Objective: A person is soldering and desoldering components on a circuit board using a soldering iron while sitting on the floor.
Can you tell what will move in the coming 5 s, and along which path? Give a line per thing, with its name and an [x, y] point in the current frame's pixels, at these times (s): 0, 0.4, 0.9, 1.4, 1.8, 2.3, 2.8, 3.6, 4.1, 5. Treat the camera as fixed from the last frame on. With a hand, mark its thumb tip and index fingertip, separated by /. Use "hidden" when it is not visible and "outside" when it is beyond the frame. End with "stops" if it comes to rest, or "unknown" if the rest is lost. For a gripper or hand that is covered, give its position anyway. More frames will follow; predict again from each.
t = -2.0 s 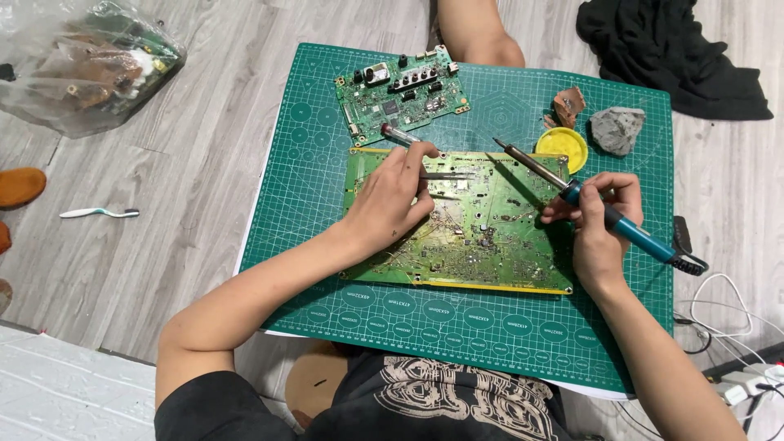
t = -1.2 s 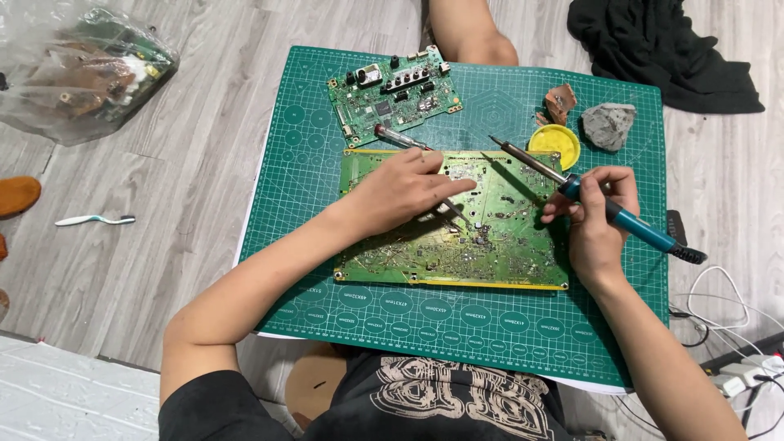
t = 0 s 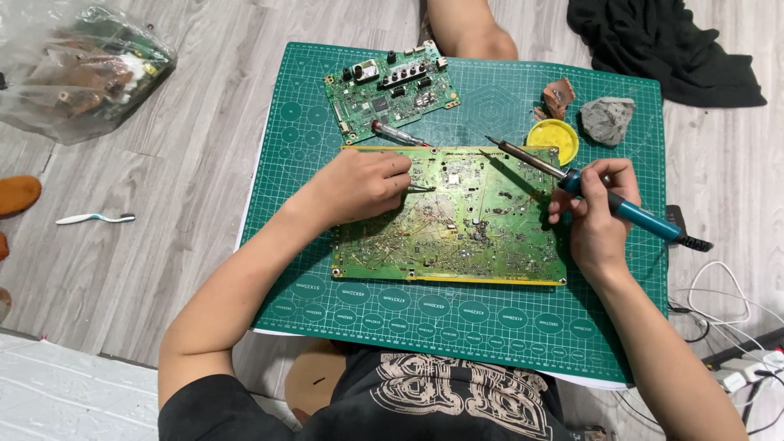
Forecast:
teal-handled soldering iron: [584, 190] [583, 188] [582, 189] [576, 193] [572, 194] [569, 196] [573, 196] [572, 196] [573, 196] [593, 188]
metal tweezers: [408, 189] [413, 192] [415, 194] [421, 183] [421, 179] [418, 180] [404, 176] [420, 171] [402, 153] [419, 161]
large green circuit board with yellow edges: [450, 216] [450, 216] [450, 216] [448, 203] [447, 198] [446, 198] [448, 202] [450, 200] [448, 195] [448, 193]
left hand: [398, 179]/[403, 179] [398, 183]/[393, 191] [408, 195]/[400, 196] [414, 179]/[411, 182] [419, 175]/[416, 177] [416, 180]/[418, 179] [395, 159]/[398, 153] [410, 167]/[413, 166] [410, 152]/[414, 146] [415, 159]/[426, 147]
right hand: [592, 169]/[589, 175] [586, 169]/[591, 173] [583, 171]/[589, 174] [574, 175]/[581, 174] [569, 179]/[573, 175] [563, 181]/[569, 178] [568, 181]/[571, 179] [565, 180]/[567, 179] [572, 176]/[569, 179] [596, 170]/[594, 172]

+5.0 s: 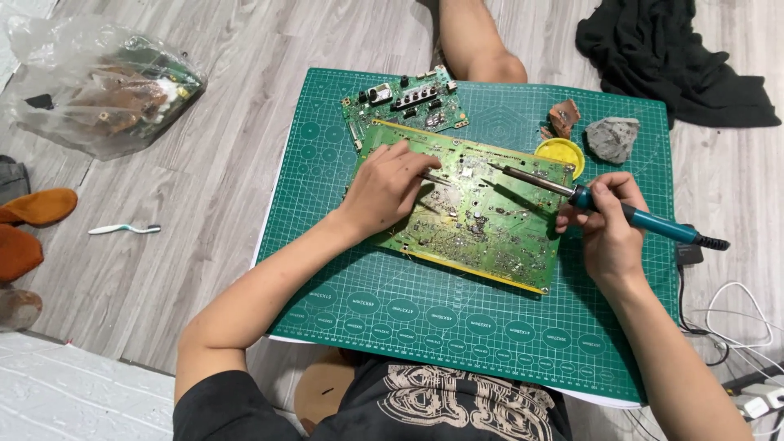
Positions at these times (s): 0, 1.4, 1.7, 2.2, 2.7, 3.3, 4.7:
teal-handled soldering iron: [597, 203] [604, 198] [605, 198] [602, 199] [605, 198] [608, 198] [622, 193]
metal tweezers: [428, 176] [444, 185] [446, 200] [444, 199] [444, 205] [449, 210] [447, 229]
large green circuit board with yellow edges: [456, 207] [454, 207] [457, 220] stops
left hand: [425, 175]/[434, 164] [444, 176]/[438, 172] [444, 188]/[437, 186] [443, 185]/[433, 181] [445, 188]/[434, 187] [442, 195]/[438, 191] [456, 201]/[449, 201]
right hand: [599, 186]/[597, 188] [608, 180]/[605, 182] [610, 179]/[607, 181] [605, 182]/[604, 183] [609, 180]/[606, 182] [612, 179]/[612, 182] [634, 166]/[617, 175]

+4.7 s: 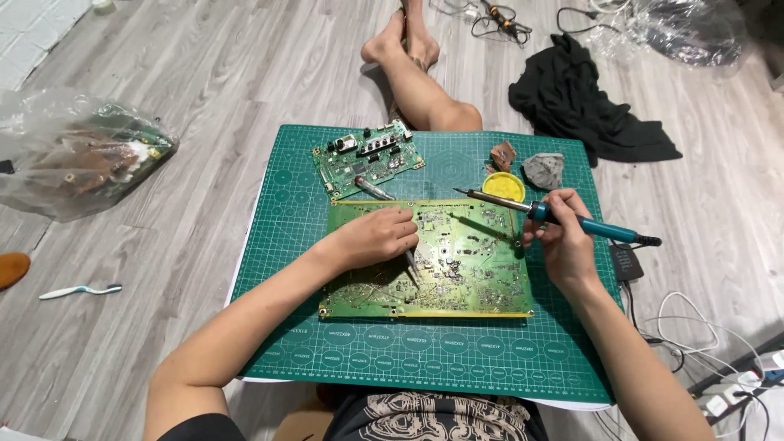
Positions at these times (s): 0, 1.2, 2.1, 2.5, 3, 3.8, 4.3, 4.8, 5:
metal tweezers: [409, 260] [376, 227] [383, 234] stops
left hand: [415, 234]/[409, 235] [372, 230]/[365, 231] [381, 236]/[378, 235] [382, 238]/[370, 238] [380, 232]/[372, 233] [382, 243]/[375, 241] [381, 242]/[375, 243] [380, 240]/[375, 241] [379, 237]/[378, 236]

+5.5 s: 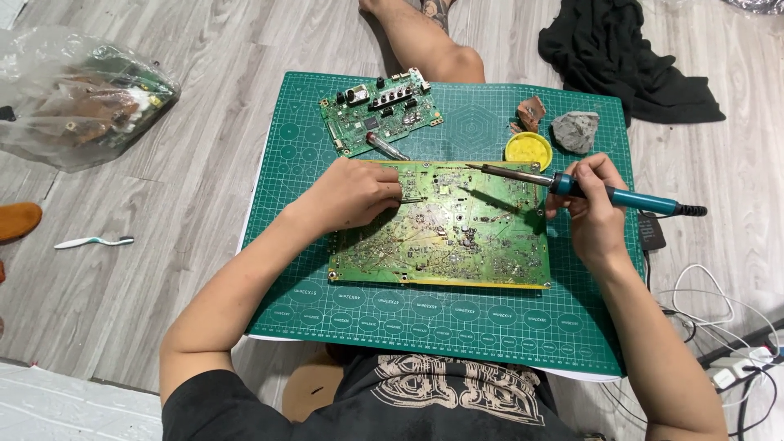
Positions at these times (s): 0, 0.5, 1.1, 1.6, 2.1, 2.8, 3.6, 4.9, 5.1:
left hand: [399, 197]/[396, 197] [397, 198]/[396, 201] [394, 194]/[399, 202] [399, 203]/[393, 196] [406, 192]/[399, 191] [403, 192]/[404, 190] [413, 191]/[404, 187] [407, 198]/[410, 196] [400, 192]/[411, 189]

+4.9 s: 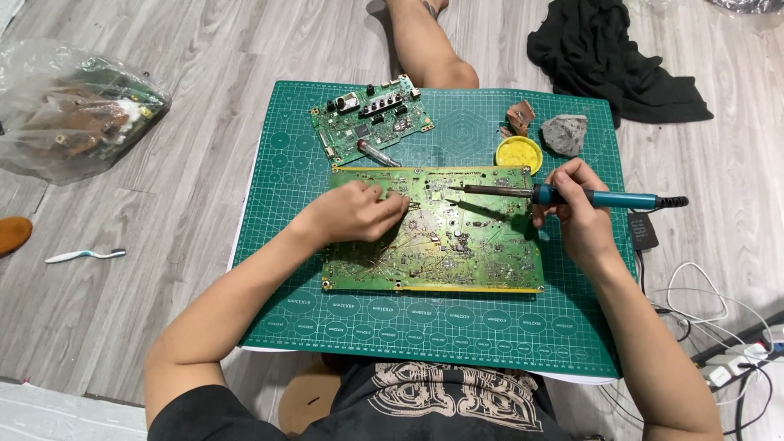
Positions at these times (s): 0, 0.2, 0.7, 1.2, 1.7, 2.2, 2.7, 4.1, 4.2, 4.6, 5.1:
teal-handled soldering iron: [562, 196] [561, 195] [558, 196] [557, 197] [556, 197] [557, 198] [557, 198] [577, 186] [584, 183] stops
metal tweezers: [405, 206] [406, 204] [403, 203] [402, 204] [403, 203] [402, 202] [402, 206] [393, 184] [392, 190] [445, 268] [427, 227]
left hand: [398, 206]/[401, 203] [391, 200]/[403, 197] [393, 198]/[400, 194] [400, 195]/[394, 201] [394, 192]/[401, 194] [394, 195]/[396, 199] [400, 199]/[396, 203] [389, 179]/[397, 165] [381, 192]/[395, 173] [426, 288]/[455, 243] [424, 267]/[428, 212]
right hand: [563, 173]/[554, 185] [562, 173]/[555, 188] [560, 173]/[550, 188] [558, 173]/[551, 188] [557, 174]/[551, 188] [557, 174]/[548, 186] [556, 174]/[550, 188] [585, 166]/[580, 172] [596, 165]/[591, 171] [602, 165]/[596, 171] [604, 164]/[596, 171]

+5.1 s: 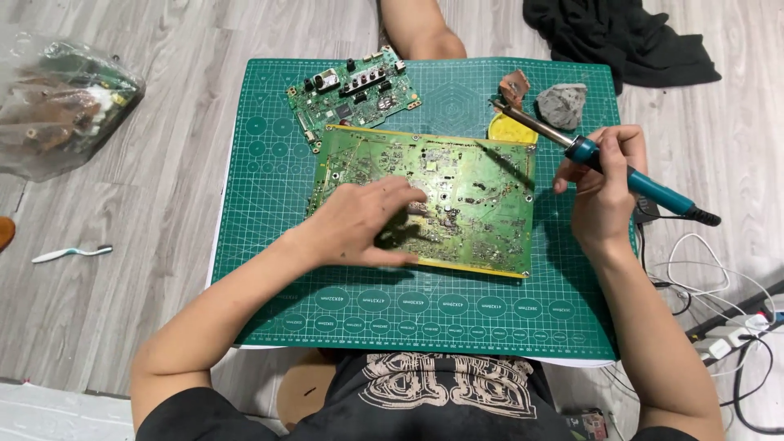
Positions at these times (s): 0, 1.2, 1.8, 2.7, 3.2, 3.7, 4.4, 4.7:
teal-handled soldering iron: [594, 157] [580, 169] [579, 169] [576, 171] [577, 173] [549, 172] stops
metal tweezers: [419, 212] [423, 201] [423, 199] [426, 203] [424, 202] [421, 204] [418, 231] [412, 213]
left hand: [417, 254]/[419, 195] [412, 193]/[415, 187] [409, 193]/[415, 188] [423, 198]/[415, 193] [411, 195]/[411, 196] [416, 197]/[416, 196] [414, 227]/[407, 223] [409, 205]/[399, 201]
right hand: [612, 137]/[602, 144] [594, 146]/[583, 150] [592, 148]/[583, 152] [584, 149]/[577, 154] [586, 150]/[578, 155] [563, 155]/[550, 157] stops

